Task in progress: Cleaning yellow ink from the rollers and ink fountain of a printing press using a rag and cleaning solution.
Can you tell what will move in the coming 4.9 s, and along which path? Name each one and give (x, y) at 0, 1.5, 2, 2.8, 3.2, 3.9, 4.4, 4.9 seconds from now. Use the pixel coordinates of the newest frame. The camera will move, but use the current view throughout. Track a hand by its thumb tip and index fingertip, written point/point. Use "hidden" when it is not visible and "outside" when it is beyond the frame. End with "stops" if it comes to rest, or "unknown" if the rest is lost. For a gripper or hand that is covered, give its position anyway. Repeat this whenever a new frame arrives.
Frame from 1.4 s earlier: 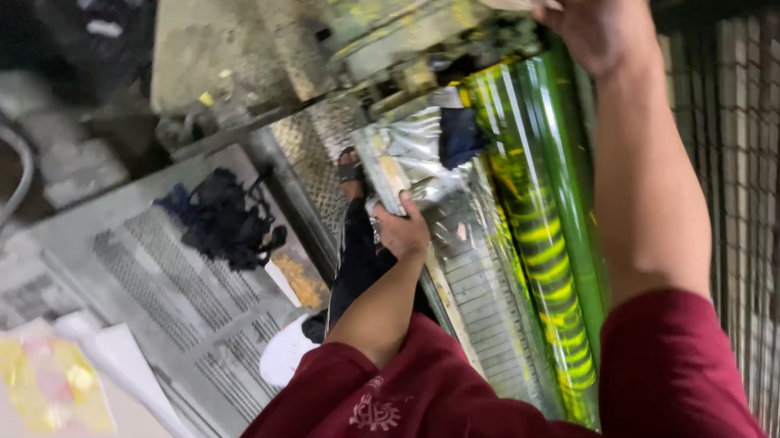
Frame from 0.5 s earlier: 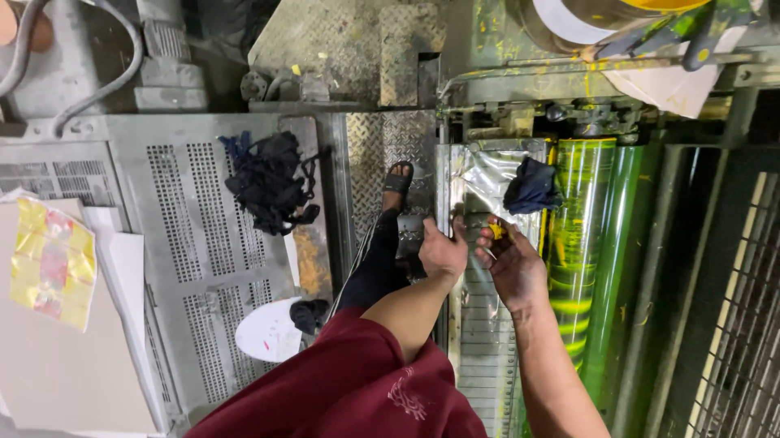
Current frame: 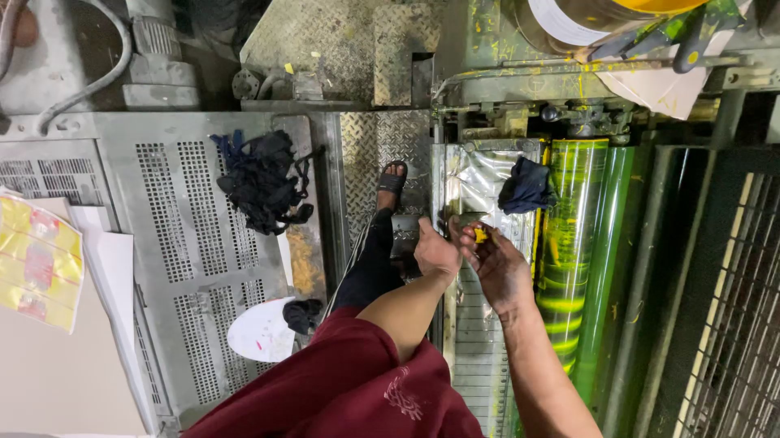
dark blue cleaning rag: (525, 186) (525, 186) (525, 186) (525, 186) (525, 186) (530, 152) (539, 153) (532, 189)
film-lined ink fountain tray: (487, 310) (492, 322) (492, 324) (494, 314) (493, 315) (486, 295) stops
right hand: (500, 231)/(476, 224) (535, 245)/(543, 226) (559, 150)/(560, 152) (557, 149)/(558, 155) (586, 169)/(587, 168) (520, 181)/(551, 158) (529, 180)/(551, 167) (520, 204)/(555, 181)

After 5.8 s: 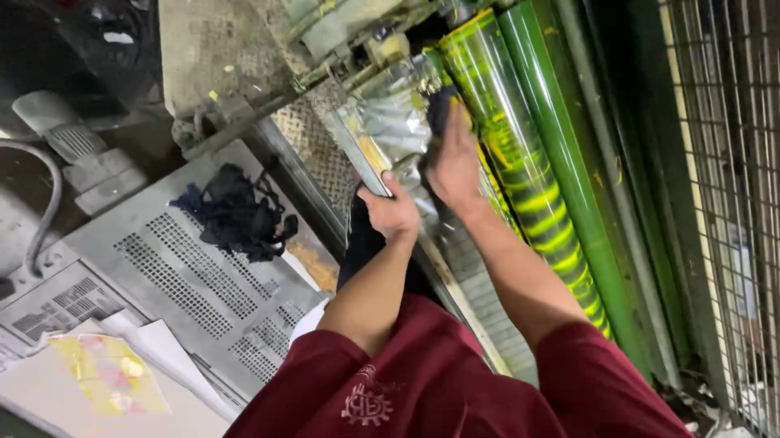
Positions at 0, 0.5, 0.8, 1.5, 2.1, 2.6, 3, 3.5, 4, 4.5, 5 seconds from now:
dark blue cleaning rag: (442, 109) (463, 171) (460, 168) (505, 246) (502, 239) (491, 229) (442, 143) (461, 167) (525, 293) (522, 304) (562, 376)
film-lined ink fountain tray: (457, 241) (455, 247) (454, 237) (469, 242) (468, 247) (468, 255) (459, 245) (472, 243) (463, 256) (462, 272) (449, 261)
left hand: (386, 175)/(367, 188) (383, 174)/(366, 192) (380, 175)/(361, 194) (383, 175)/(363, 191) (384, 176)/(359, 191) (382, 176)/(365, 196) (379, 177)/(357, 193) (385, 173)/(362, 193) (380, 173)/(352, 190) (381, 170)/(354, 188) (382, 168)/(347, 184)
right hand: (434, 146)/(453, 103) (460, 197)/(472, 159) (471, 198)/(477, 158) (501, 265)/(508, 235) (495, 260)/(515, 236) (495, 250)/(509, 221) (452, 184)/(464, 143) (468, 197)/(480, 162) (520, 313)/(530, 289) (528, 335)/(552, 319) (556, 385)/(572, 374)

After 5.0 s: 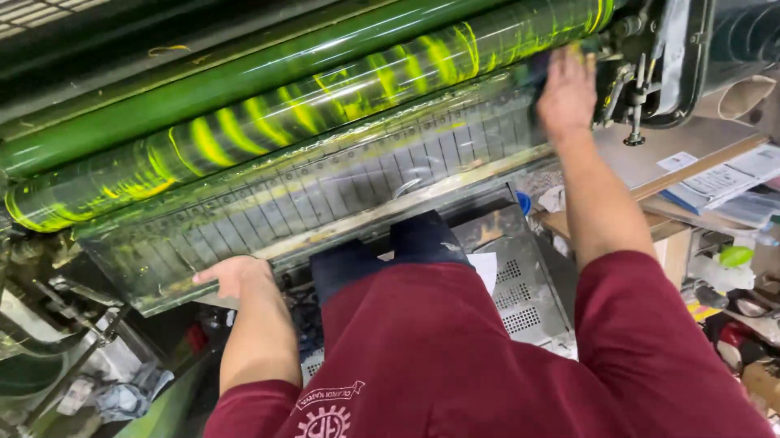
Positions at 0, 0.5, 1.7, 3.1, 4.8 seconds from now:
dark blue cleaning rag: (545, 67) (510, 96) (403, 135) (258, 205) (51, 225)
film-lined ink fountain tray: (347, 189) (343, 190) (323, 198) (296, 211) (271, 210)
right hand: (538, 91)/(535, 61) (499, 118)/(504, 85) (412, 152)/(397, 121) (282, 201)/(248, 188) (68, 218)/(34, 215)

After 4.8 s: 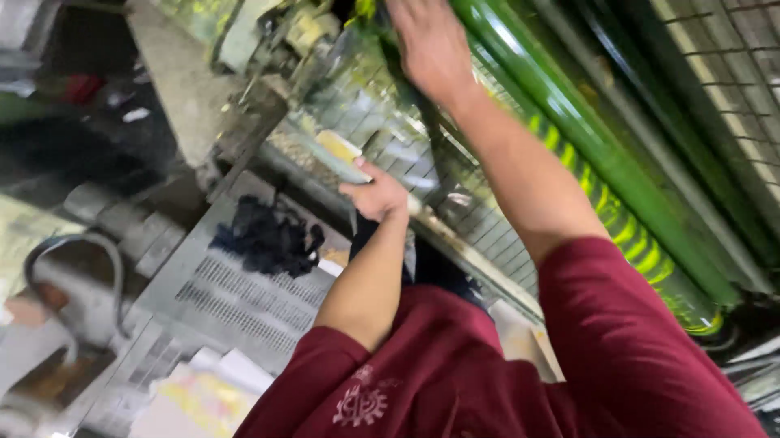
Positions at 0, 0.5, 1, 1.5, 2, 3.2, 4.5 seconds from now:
dark blue cleaning rag: (386, 17) (409, 28) (596, 226) (608, 257) (678, 309) (683, 294) (704, 298)
film-lined ink fountain tray: (461, 195) (458, 203) (480, 226) (475, 232) (464, 230) (470, 232) hidden
left hand: (357, 159)/(350, 186) (361, 163)/(346, 188) (354, 166)/(339, 192) (349, 165)/(333, 189) stops
right hand: (406, 34)/outside (419, 43)/(414, 20) (613, 228)/(630, 218) (623, 266)/(622, 263) (690, 315)/(707, 309) (691, 299)/(697, 295) (691, 302)/(689, 302)

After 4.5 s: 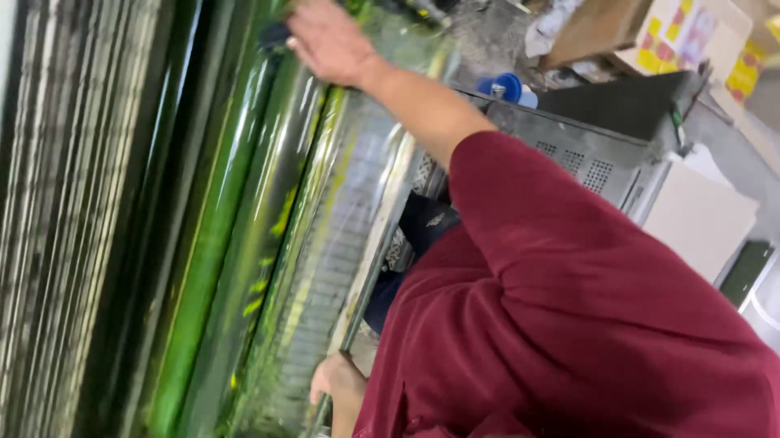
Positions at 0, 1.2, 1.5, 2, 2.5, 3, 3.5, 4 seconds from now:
dark blue cleaning rag: (280, 33) (190, 406) outside outside outside (263, 145) (251, 172) outside
film-lined ink fountain tray: hidden (313, 296) (308, 304) (301, 314) (295, 306) (321, 264) (338, 249) (343, 245)
right hand: (292, 50)/(297, 38) (229, 398)/(173, 412) outside outside outside (276, 139)/(248, 127) (281, 157)/(247, 142) outside

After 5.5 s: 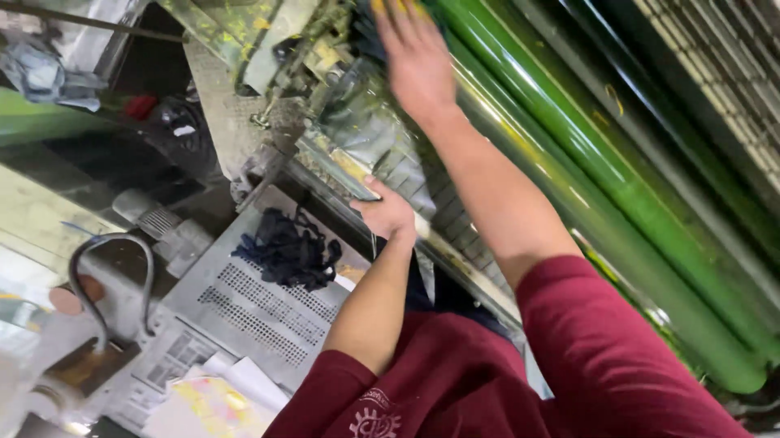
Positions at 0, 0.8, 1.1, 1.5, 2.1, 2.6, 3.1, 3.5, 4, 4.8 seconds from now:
dark blue cleaning rag: (373, 34) outside (281, 47) (435, 57) outside (446, 54) (515, 118) (481, 106) (654, 263) (751, 352)
film-lined ink fountain tray: (451, 219) (464, 206) (502, 220) (465, 219) (470, 220) (472, 227) (474, 225) (471, 230) (489, 243) (482, 253)
right hand: (402, 51)/(387, 6) outside (303, 65)/(289, 14) (434, 97)/(441, 40) (403, 59)/(379, 17) (449, 105)/(457, 45) (509, 159)/(528, 117) (483, 133)/(498, 87) (637, 279)/(670, 256) (722, 343)/(742, 346)

